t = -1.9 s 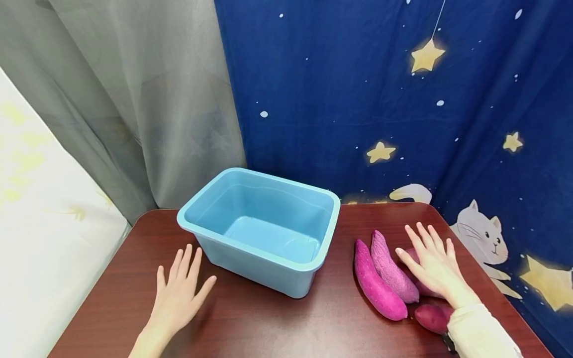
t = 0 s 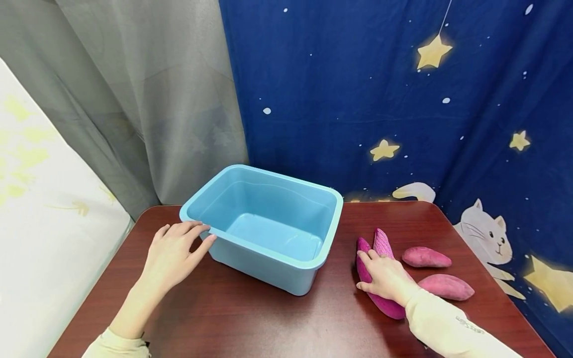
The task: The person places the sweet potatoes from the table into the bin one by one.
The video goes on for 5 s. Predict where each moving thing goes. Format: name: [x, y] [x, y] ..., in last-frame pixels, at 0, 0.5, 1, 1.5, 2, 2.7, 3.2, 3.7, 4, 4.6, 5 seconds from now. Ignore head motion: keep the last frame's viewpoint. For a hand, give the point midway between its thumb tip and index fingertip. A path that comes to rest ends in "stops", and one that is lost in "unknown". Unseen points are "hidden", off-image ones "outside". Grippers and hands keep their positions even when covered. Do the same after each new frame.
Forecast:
long smooth magenta sweet potato: [375, 283] [369, 281] [369, 280] [371, 281] [372, 278] [382, 269] [396, 261] [403, 247] [408, 235] [410, 215] [398, 199]
right hand: [353, 270] [351, 275] [352, 278] [355, 275] [358, 273] [372, 266] [386, 258] [394, 244] [397, 231] [400, 211] [390, 197]

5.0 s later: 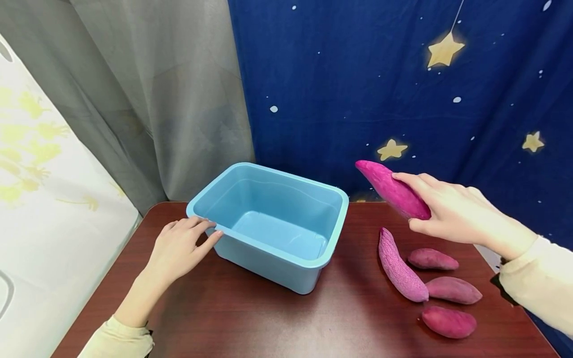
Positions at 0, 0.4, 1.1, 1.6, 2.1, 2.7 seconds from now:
long smooth magenta sweet potato: [406, 200] [390, 184] [353, 170] [326, 167] [296, 165] [272, 171]
right hand: [397, 198] [382, 183] [346, 169] [314, 165] [283, 163] [257, 168]

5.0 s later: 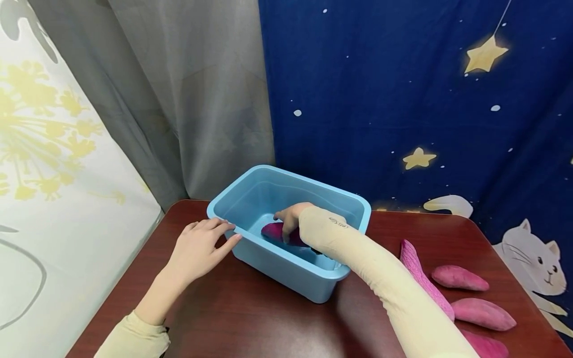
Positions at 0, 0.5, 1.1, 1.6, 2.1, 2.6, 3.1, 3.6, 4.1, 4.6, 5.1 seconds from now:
right hand: [273, 231] [276, 235] [271, 228] [271, 214] [279, 205] [303, 201] [336, 205] [369, 217] [388, 237] [392, 257] [401, 267]

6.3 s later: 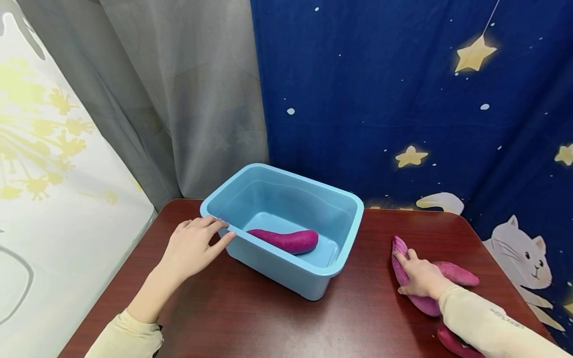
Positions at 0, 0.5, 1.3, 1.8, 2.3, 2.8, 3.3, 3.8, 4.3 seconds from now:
long pale streaked purple sweet potato: [412, 280] [411, 275] [414, 268] [425, 261] [437, 251] [440, 242] [439, 225] [422, 205] [404, 189]
right hand: [392, 274] [393, 271] [399, 264] [411, 259] [418, 251] [427, 241] [428, 224] [415, 208] [398, 192]

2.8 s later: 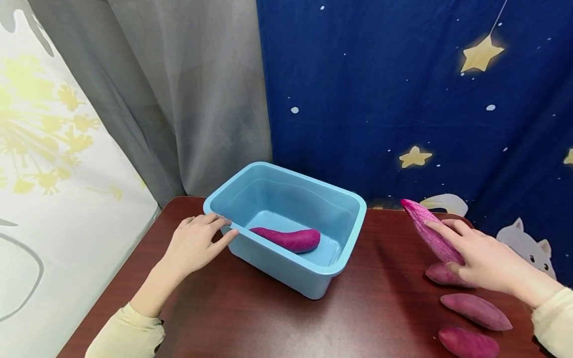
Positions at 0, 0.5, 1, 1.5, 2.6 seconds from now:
long pale streaked purple sweet potato: [443, 243] [443, 226] [426, 205] [409, 189] [360, 175]
right hand: [430, 242] [431, 225] [419, 208] [401, 193] [356, 176]

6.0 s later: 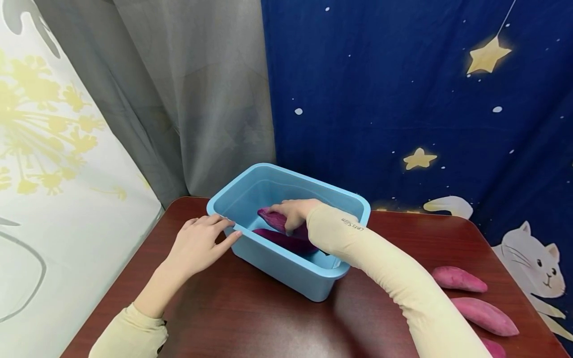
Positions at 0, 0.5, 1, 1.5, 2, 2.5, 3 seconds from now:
long pale streaked purple sweet potato: [290, 226] [292, 235] [290, 249] [298, 256] stops
right hand: [271, 223] [272, 232] [274, 233] [272, 226] [271, 213] [276, 205] [295, 198]

